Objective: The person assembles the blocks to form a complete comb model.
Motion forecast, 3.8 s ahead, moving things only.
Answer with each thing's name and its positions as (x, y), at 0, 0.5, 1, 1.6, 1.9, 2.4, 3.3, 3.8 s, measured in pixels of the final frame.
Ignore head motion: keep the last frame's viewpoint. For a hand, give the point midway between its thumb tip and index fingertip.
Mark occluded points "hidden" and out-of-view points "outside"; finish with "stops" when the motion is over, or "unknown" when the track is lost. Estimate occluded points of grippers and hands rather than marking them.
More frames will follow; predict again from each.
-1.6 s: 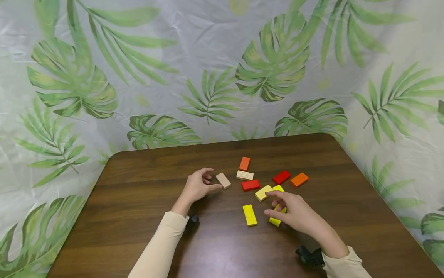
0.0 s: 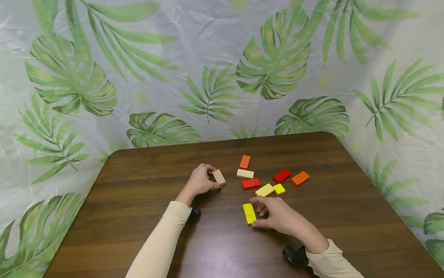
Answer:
beige wooden block: (219, 177) (209, 174) stops
yellow rectangular block: (249, 213) (249, 213) (249, 213) (250, 214) (249, 213) (246, 213) (224, 200) (217, 193)
left hand: (222, 178) (212, 174) stops
right hand: (253, 213) (252, 213) (252, 213) (253, 214) (254, 214) (251, 213) (229, 200) (222, 193)

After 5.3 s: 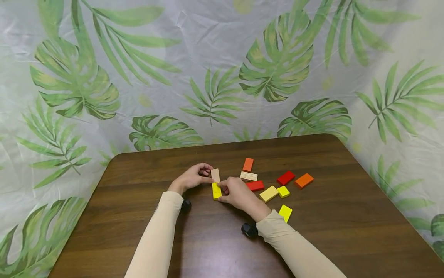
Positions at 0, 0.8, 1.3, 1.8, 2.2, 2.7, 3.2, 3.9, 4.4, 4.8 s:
right hand: (220, 192) (220, 192) (221, 192) (222, 191) (231, 187) (250, 188) (278, 196) (299, 210) (295, 213) (291, 213)

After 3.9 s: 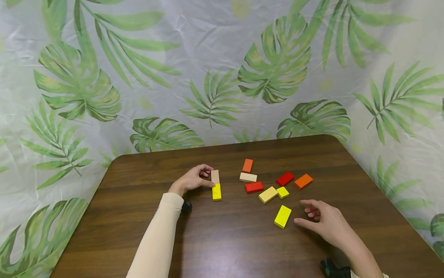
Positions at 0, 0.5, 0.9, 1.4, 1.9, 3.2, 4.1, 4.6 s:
yellow rectangular block: (282, 216) (282, 216) (282, 216) (282, 216) (283, 216) (278, 210) (244, 203) (227, 201)
right hand: (298, 211) (295, 214) (290, 214) (288, 215) (286, 217) (282, 212) (249, 204) (233, 201)

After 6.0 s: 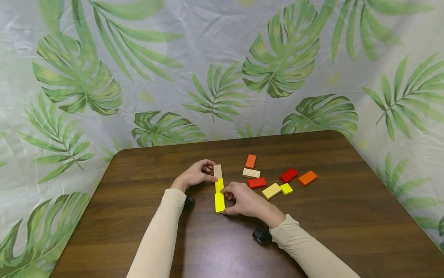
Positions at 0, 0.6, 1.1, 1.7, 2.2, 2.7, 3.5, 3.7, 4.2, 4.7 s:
left hand: (220, 171) (220, 172) (220, 172) (220, 174) (222, 183) stops

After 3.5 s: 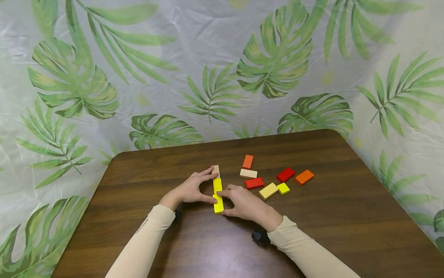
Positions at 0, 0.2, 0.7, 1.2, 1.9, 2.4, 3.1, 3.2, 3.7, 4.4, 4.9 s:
small yellow square block: (283, 188) (283, 188) (283, 188) (283, 188) (283, 188) (283, 188) (284, 190) (284, 191) (284, 193) (275, 189) (256, 198)
right hand: (223, 203) (223, 204) (224, 203) (225, 203) (262, 189) (282, 189) (286, 192) (287, 192) (290, 194) (281, 191) (263, 199)

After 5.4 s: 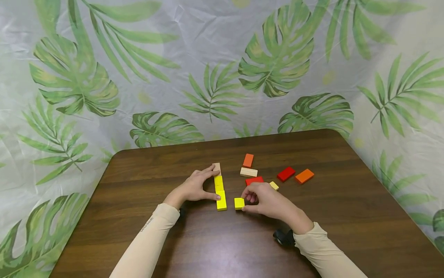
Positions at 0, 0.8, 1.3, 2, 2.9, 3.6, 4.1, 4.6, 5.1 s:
small yellow square block: (239, 203) (227, 208) (225, 211) (222, 214) stops
left hand: (223, 184) (223, 184) (223, 184) (223, 184) (223, 184) (224, 186) (224, 200) (225, 204) (225, 205)
right hand: (246, 204) (234, 209) (232, 211) (230, 214) (229, 214) (238, 201) (251, 178) (251, 173) (249, 172)

